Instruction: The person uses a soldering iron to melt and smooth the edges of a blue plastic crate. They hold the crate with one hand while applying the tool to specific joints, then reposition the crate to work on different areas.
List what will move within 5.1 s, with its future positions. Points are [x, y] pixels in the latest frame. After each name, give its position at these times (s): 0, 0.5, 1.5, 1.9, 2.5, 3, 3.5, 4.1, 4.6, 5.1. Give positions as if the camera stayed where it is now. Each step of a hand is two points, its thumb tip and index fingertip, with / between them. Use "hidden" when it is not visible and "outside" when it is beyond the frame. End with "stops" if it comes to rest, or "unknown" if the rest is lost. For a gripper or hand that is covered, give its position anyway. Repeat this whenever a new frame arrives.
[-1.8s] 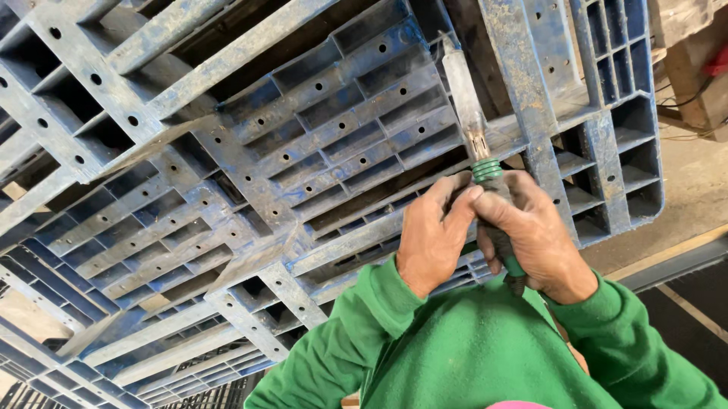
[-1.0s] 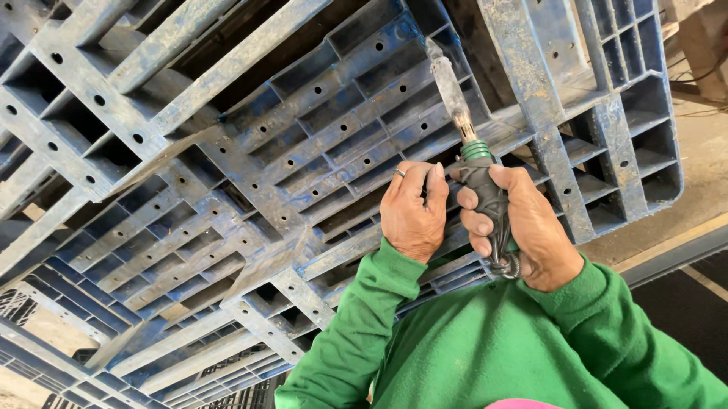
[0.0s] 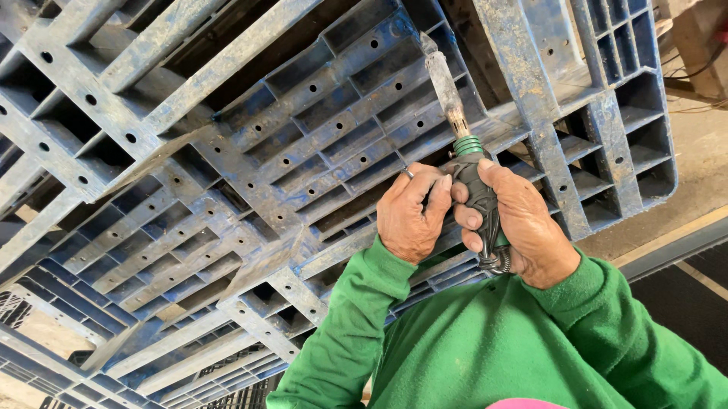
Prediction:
soldering iron with green handle: [465, 141] [464, 148] [461, 141] [457, 144] [461, 147] [461, 147] [462, 147] [468, 147] [480, 147] [477, 151]
left hand: [448, 179]/[445, 182] [446, 178]/[440, 180] [437, 185]/[431, 187] [436, 186]/[431, 190] [437, 188]/[433, 191] [435, 190]/[431, 193] [435, 189]/[432, 194] [438, 188]/[433, 192] stops
right hand: [487, 160]/[462, 174] [477, 167]/[458, 188] [452, 191]/[477, 140] [450, 193]/[475, 142] [452, 193]/[476, 142] [457, 188]/[478, 141] [456, 189]/[476, 144] [469, 191]/[488, 145] [510, 177]/[472, 182] [504, 179]/[466, 198]

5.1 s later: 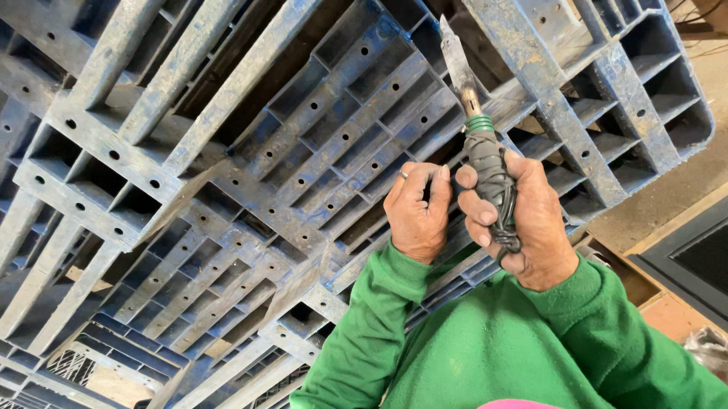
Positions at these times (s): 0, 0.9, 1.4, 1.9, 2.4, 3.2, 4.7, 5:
soldering iron with green handle: [479, 125] [484, 135] [474, 124] [488, 124] [451, 125] [477, 49] [590, 28] [573, 56]
left hand: [444, 170]/[443, 170] [442, 168]/[441, 170] [440, 165]/[439, 168] [439, 166]/[438, 168] [433, 166]/[432, 168] [433, 165]/[427, 171] unknown
right hand: [512, 150]/[475, 174] [492, 189]/[503, 130] [489, 175]/[490, 115] [509, 168]/[512, 117] [461, 170]/[469, 121] [529, 81]/[482, 52] [617, 92]/[593, 67] [601, 112]/[576, 81]

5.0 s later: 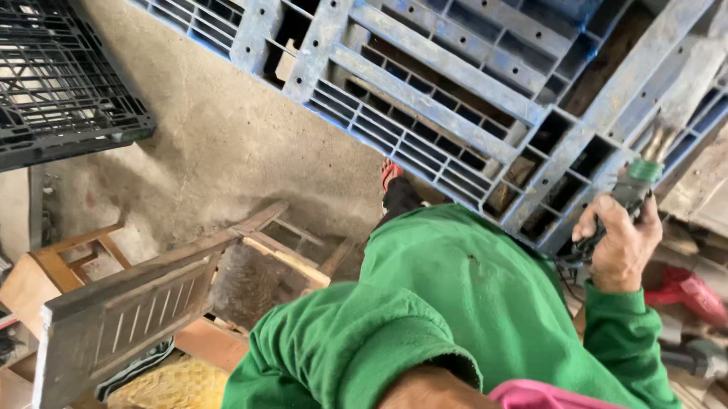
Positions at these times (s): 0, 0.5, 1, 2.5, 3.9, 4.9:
soldering iron with green handle: [650, 161] [662, 187] [602, 225] [683, 275] [563, 267] [544, 186]
blue plastic pallet crate: [466, 74] [466, 74] [466, 74] [476, 50] outside outside
left hand: outside [401, 166]/[408, 169] [472, 216]/[486, 184] [535, 191]/[512, 188] [412, 100]/[423, 100] [434, 57]/[440, 61]
right hand: [610, 203]/[618, 181] [621, 219]/[637, 199] [548, 249]/[568, 232] [630, 305]/[642, 287] [504, 288]/[530, 270] [502, 227]/[512, 218]

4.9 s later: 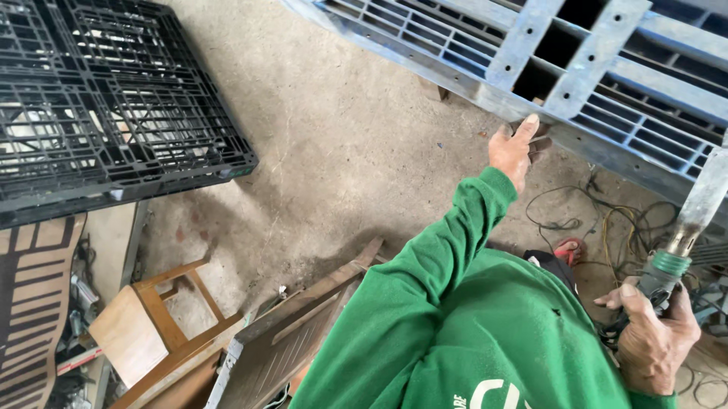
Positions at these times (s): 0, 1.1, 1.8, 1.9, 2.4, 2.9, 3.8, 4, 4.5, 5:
soldering iron with green handle: [678, 248] [445, 94] [450, 105] [462, 97] [509, 87] [554, 190] [713, 261] outside outside outside
blue plastic pallet crate: [569, 57] [569, 57] outside outside outside outside outside outside outside outside
left hand: [532, 114]/[533, 116] outside outside outside outside [621, 19]/outside [622, 119]/[582, 112] [626, 119]/[579, 105] [642, 118]/[586, 110] [652, 99]/[592, 90]
right hand: [629, 289]/[638, 279] [442, 120]/[456, 100] [436, 132]/[447, 125] [447, 125]/[448, 123] [457, 106]/[485, 106] [512, 190]/[529, 195] [666, 245]/[668, 256] [678, 238]/[693, 249] outside outside

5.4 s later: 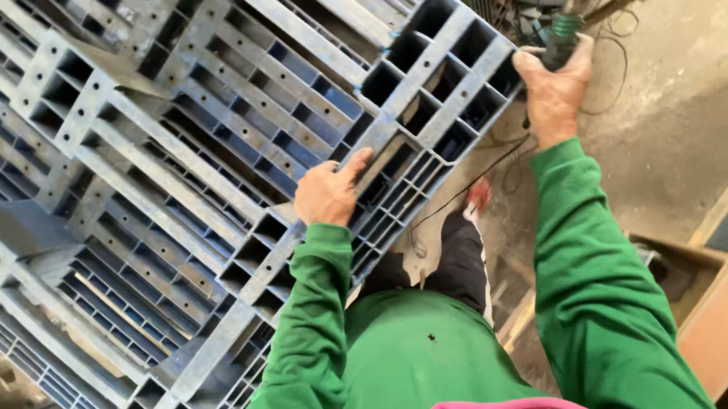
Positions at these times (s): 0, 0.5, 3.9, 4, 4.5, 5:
soldering iron with green handle: [565, 23] outside [487, 69] [486, 69] [492, 61] [495, 51]
blue plastic pallet crate: [182, 159] [226, 203] [175, 162] stops
left hand: [368, 155]/[341, 189] [366, 134]/[348, 167] [356, 6]/[332, 28] [356, 6]/[332, 28] [371, 19]/[349, 39] [363, 14]/[349, 31]
right hand: [518, 55]/[552, 37] [524, 39]/[553, 13] [526, 86]/[502, 36] [525, 86]/[501, 36] [527, 75]/[504, 35] [531, 75]/[515, 30]

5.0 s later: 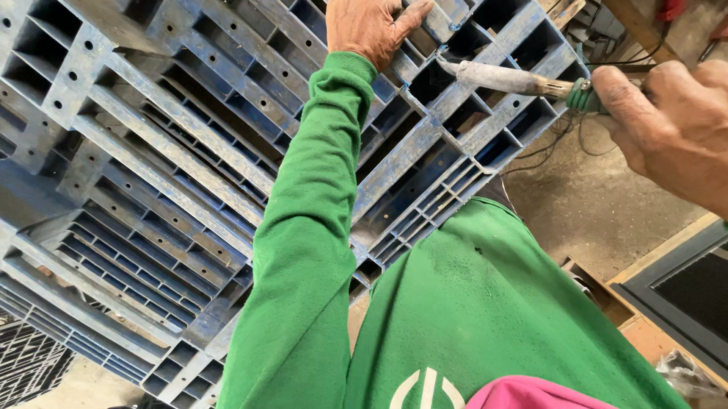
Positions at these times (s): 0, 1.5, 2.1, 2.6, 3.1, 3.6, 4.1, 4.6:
soldering iron with green handle: [573, 93] [513, 169] [516, 170] [525, 155] [531, 145] [526, 135] [532, 116] [559, 84]
blue plastic pallet crate: [193, 148] [193, 148] [193, 148] [193, 148] [251, 177] [246, 195] [277, 235] [303, 240]
right hand: [604, 128]/[604, 78] [526, 197]/[521, 176] [531, 198]/[521, 182] [548, 180]/[538, 160] [555, 164]/[551, 136] [555, 152]/[544, 128] [564, 128]/[549, 103] [595, 97]/[573, 66]

